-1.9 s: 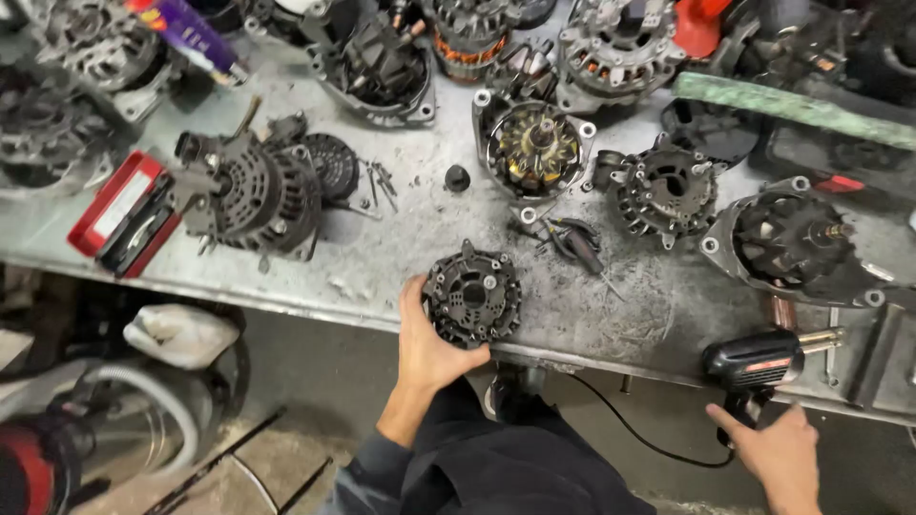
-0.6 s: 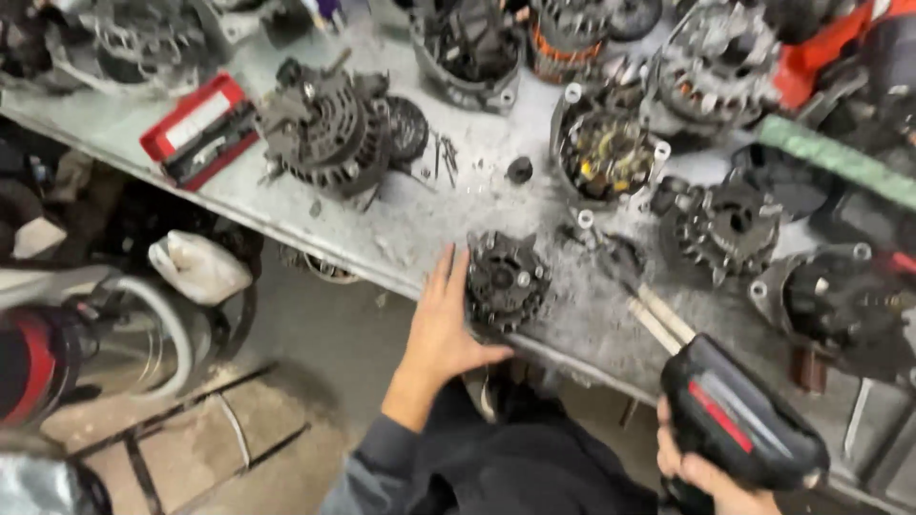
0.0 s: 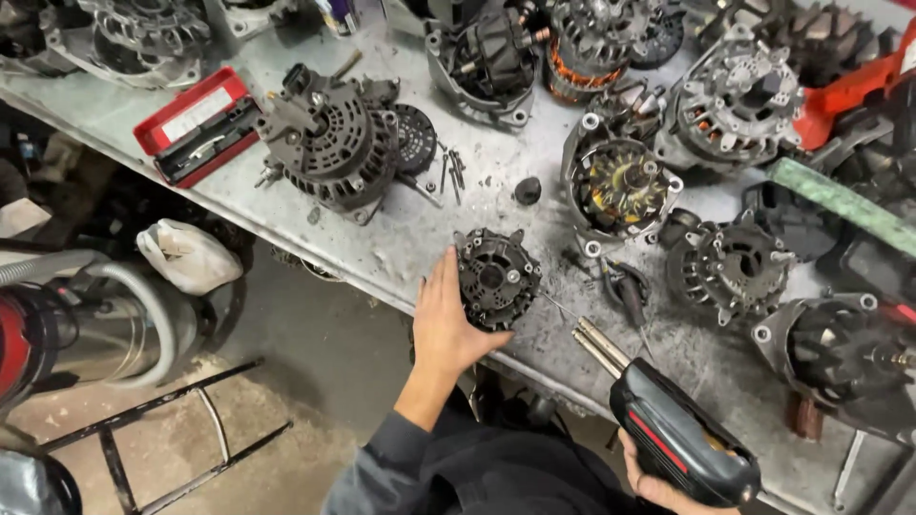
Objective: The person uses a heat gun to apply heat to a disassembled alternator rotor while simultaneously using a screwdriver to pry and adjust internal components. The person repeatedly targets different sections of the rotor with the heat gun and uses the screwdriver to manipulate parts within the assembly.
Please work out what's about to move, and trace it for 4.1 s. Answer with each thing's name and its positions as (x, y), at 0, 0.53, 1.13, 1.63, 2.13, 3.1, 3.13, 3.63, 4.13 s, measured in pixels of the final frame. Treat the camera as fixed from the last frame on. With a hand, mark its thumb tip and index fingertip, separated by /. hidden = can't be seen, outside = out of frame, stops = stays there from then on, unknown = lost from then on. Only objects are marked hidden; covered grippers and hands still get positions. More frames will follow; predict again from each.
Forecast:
black soldering heat gun with red label: (680, 433) (673, 404) (655, 388) (653, 378) (658, 381) (651, 376) (651, 376) (673, 363) (667, 360)
round dark alternator stator and rectifier assembly: (495, 279) (487, 285) (497, 248) stops
left hand: (508, 336)/(448, 249) (504, 343)/(443, 260) (510, 307)/(451, 218) (515, 301)/(451, 220) (516, 301)/(455, 219) (516, 301)/(446, 223) (516, 301)/(442, 225) (624, 326)/(641, 295) (635, 315)/(637, 297)
right hand: (688, 431)/(648, 414) (652, 465)/(641, 400) (623, 444)/(619, 390) (617, 429)/(614, 385) (620, 431)/(621, 387) (610, 425)/(612, 384) (609, 425)/(611, 386) (640, 417)/(638, 381) (639, 416)/(637, 387)

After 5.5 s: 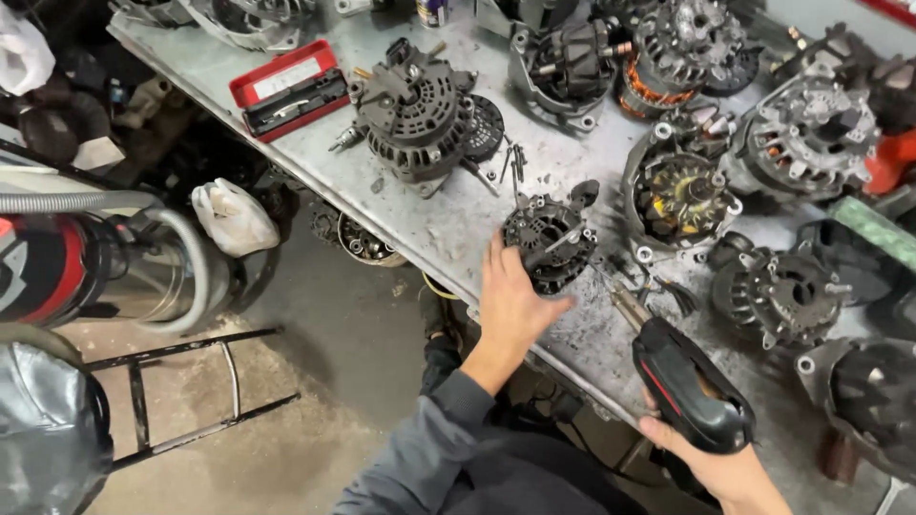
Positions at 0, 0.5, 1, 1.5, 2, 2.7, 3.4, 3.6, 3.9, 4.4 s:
black soldering heat gun with red label: (690, 386) (674, 412) (688, 408) (704, 400) (705, 405) (705, 403) (711, 396) (703, 402) (699, 408) (708, 399)
black-handled screwdriver: (541, 256) (538, 259) (534, 319) (544, 307) (553, 299) (544, 306) (552, 303) (555, 307) (543, 304) (554, 309)
left hand: (571, 299)/(519, 251) (547, 304)/(513, 258) (536, 338)/(513, 335) (544, 330)/(534, 306) (547, 325)/(539, 293) (551, 313)/(537, 331) (550, 299)/(545, 328) (562, 318)/(540, 325) (549, 318)/(526, 330) (566, 322)/(557, 334)
right hand: (643, 429)/(650, 394) (633, 456)/(640, 418) (642, 456)/(646, 409) (660, 448)/(663, 399) (657, 450)/(664, 398) (661, 450)/(667, 395) (668, 442)/(671, 386) (658, 447)/(663, 395) (653, 448)/(657, 412) (662, 446)/(665, 395)

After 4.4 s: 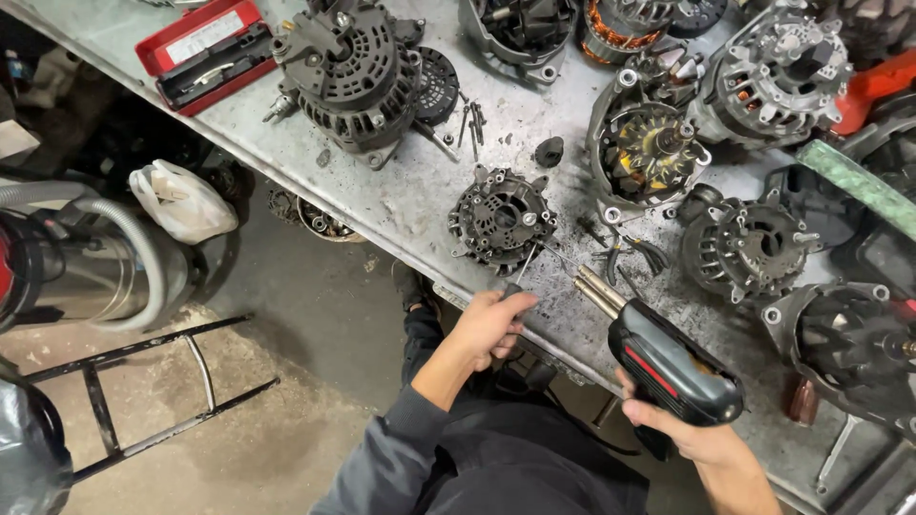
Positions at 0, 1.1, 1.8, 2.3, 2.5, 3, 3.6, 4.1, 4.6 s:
black soldering heat gun with red label: (671, 363) (688, 356) (672, 357) (660, 346) (659, 350) (658, 343) (661, 340) (660, 339) (649, 355)
black-handled screwdriver: (512, 288) (510, 286) (486, 285) (460, 284) (453, 284) (426, 286) (464, 267) (480, 265) (475, 262)
left hand: (527, 298)/(520, 311) (524, 300)/(508, 315) (494, 309)/(472, 294) (458, 307)/(440, 280) (457, 300)/(445, 293) (419, 307)/(412, 278) (462, 286)/(468, 259) (474, 272)/(499, 264) (474, 273)/(489, 262)
right hand: (629, 414)/(630, 363) (652, 411)/(642, 345) (635, 412)/(625, 346) (641, 403)/(617, 349) (632, 410)/(610, 352) (638, 402)/(614, 338) (646, 393)/(615, 335) (643, 395)/(611, 341) (614, 413)/(604, 334)

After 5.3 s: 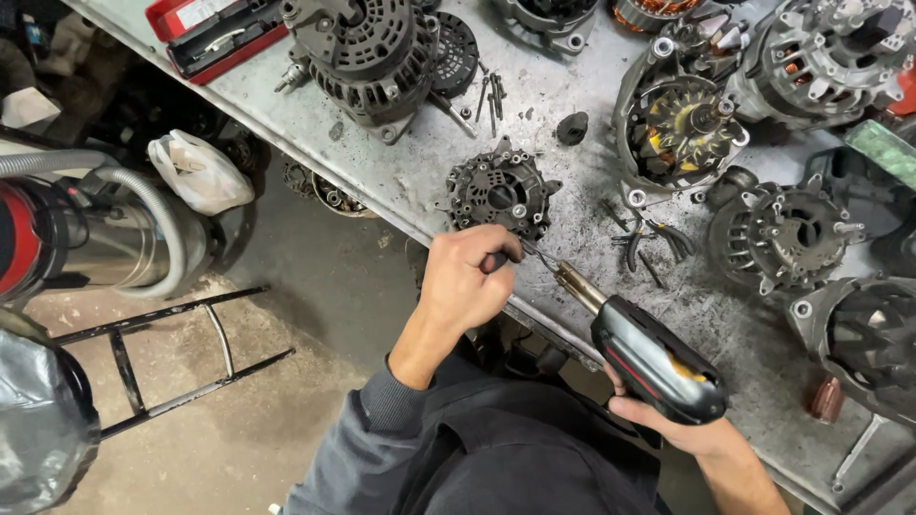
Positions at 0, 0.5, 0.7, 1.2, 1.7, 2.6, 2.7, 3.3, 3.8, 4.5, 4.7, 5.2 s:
black soldering heat gun with red label: (657, 359) (681, 337) (684, 340) (683, 343) (686, 346) (682, 340) (683, 337) (677, 329) stops
black-handled screwdriver: (499, 259) (472, 253) (476, 265) (485, 264) (484, 268) (482, 262) (482, 257) (466, 234) (468, 224) (483, 267) (479, 263) (474, 262)
left hand: (496, 268)/(518, 260) (478, 262)/(481, 252) (471, 295)/(471, 284) (490, 279)/(483, 255) (488, 274)/(490, 269) (487, 270)/(472, 279) (485, 268)/(464, 268) (438, 241)/(453, 158) (446, 197)/(450, 166) (491, 281)/(442, 221) (489, 264)/(444, 213) (474, 274)/(460, 252)
right hand: (615, 409)/(611, 370) (649, 401)/(630, 332) (652, 400)/(631, 330) (649, 403)/(631, 335) (648, 405)/(633, 337) (650, 399)/(632, 334) (650, 398)/(631, 332) (646, 391)/(625, 331) (649, 388)/(626, 333) (649, 389)/(628, 332) (650, 387)/(627, 321) (650, 385)/(629, 328)

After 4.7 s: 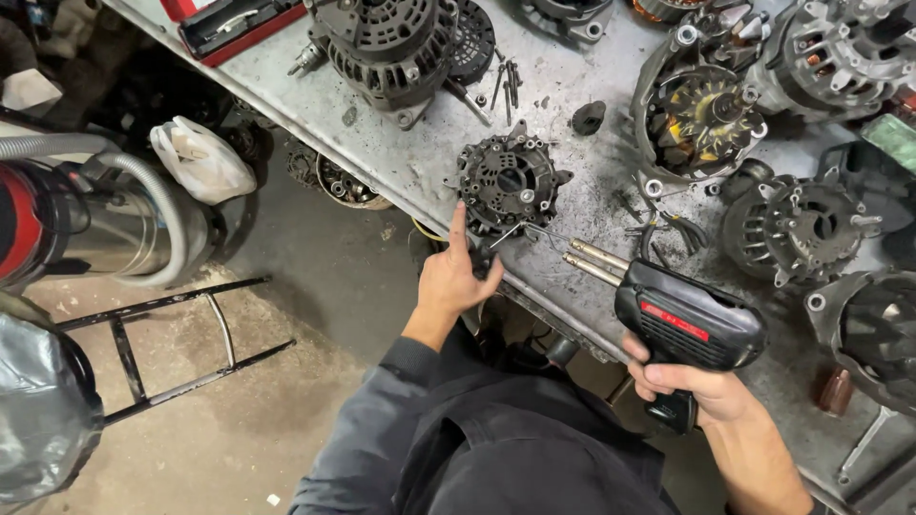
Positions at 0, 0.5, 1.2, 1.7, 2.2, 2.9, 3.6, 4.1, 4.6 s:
black-handled screwdriver: (485, 253) (481, 252) (479, 237) (496, 223) hidden hidden hidden hidden (479, 248)
left hand: (495, 255)/(452, 203) (481, 264)/(467, 241) (477, 250)/(467, 238) (473, 230)/(471, 233) (519, 214)/(513, 235) (524, 233)/(531, 224) (508, 234)/(520, 222) (495, 195)/(487, 208) (483, 267)/(468, 248)
right hand: (656, 379)/(634, 312) (656, 376)/(636, 319) (654, 376)/(634, 313) (652, 376)/(634, 313) (649, 373)/(633, 310) (655, 373)/(638, 312) (658, 373)/(639, 310) (659, 376)/(643, 306) (654, 369)/(652, 332)

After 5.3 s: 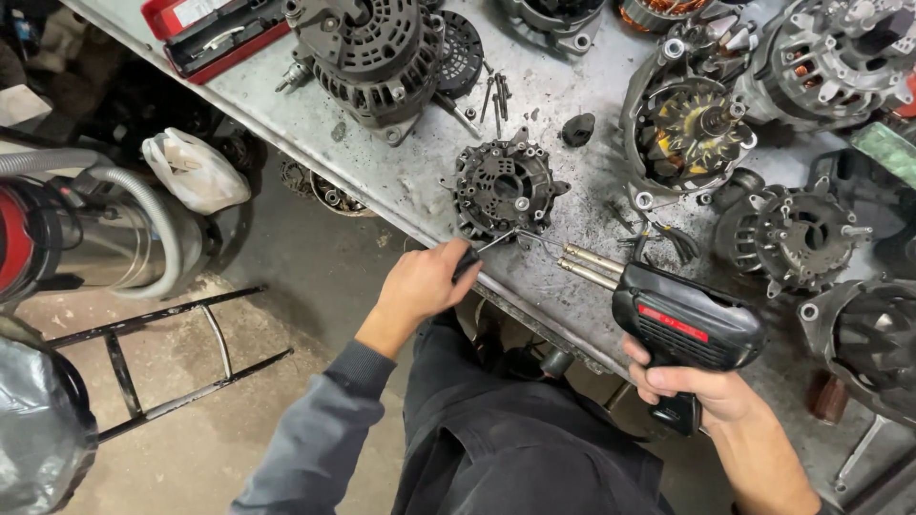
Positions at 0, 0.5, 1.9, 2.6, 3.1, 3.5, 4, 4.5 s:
black-handled screwdriver: (472, 255) (466, 226) (457, 280) (463, 253) (475, 248) (461, 250) (439, 223) (462, 248)
left hand: (473, 265)/(456, 254) (437, 229)/(462, 143) (475, 303)/(449, 266) (464, 259)/(457, 243) (468, 255)/(455, 252) (466, 256)/(465, 241) (436, 214)/(450, 230) (460, 255)/(456, 237)

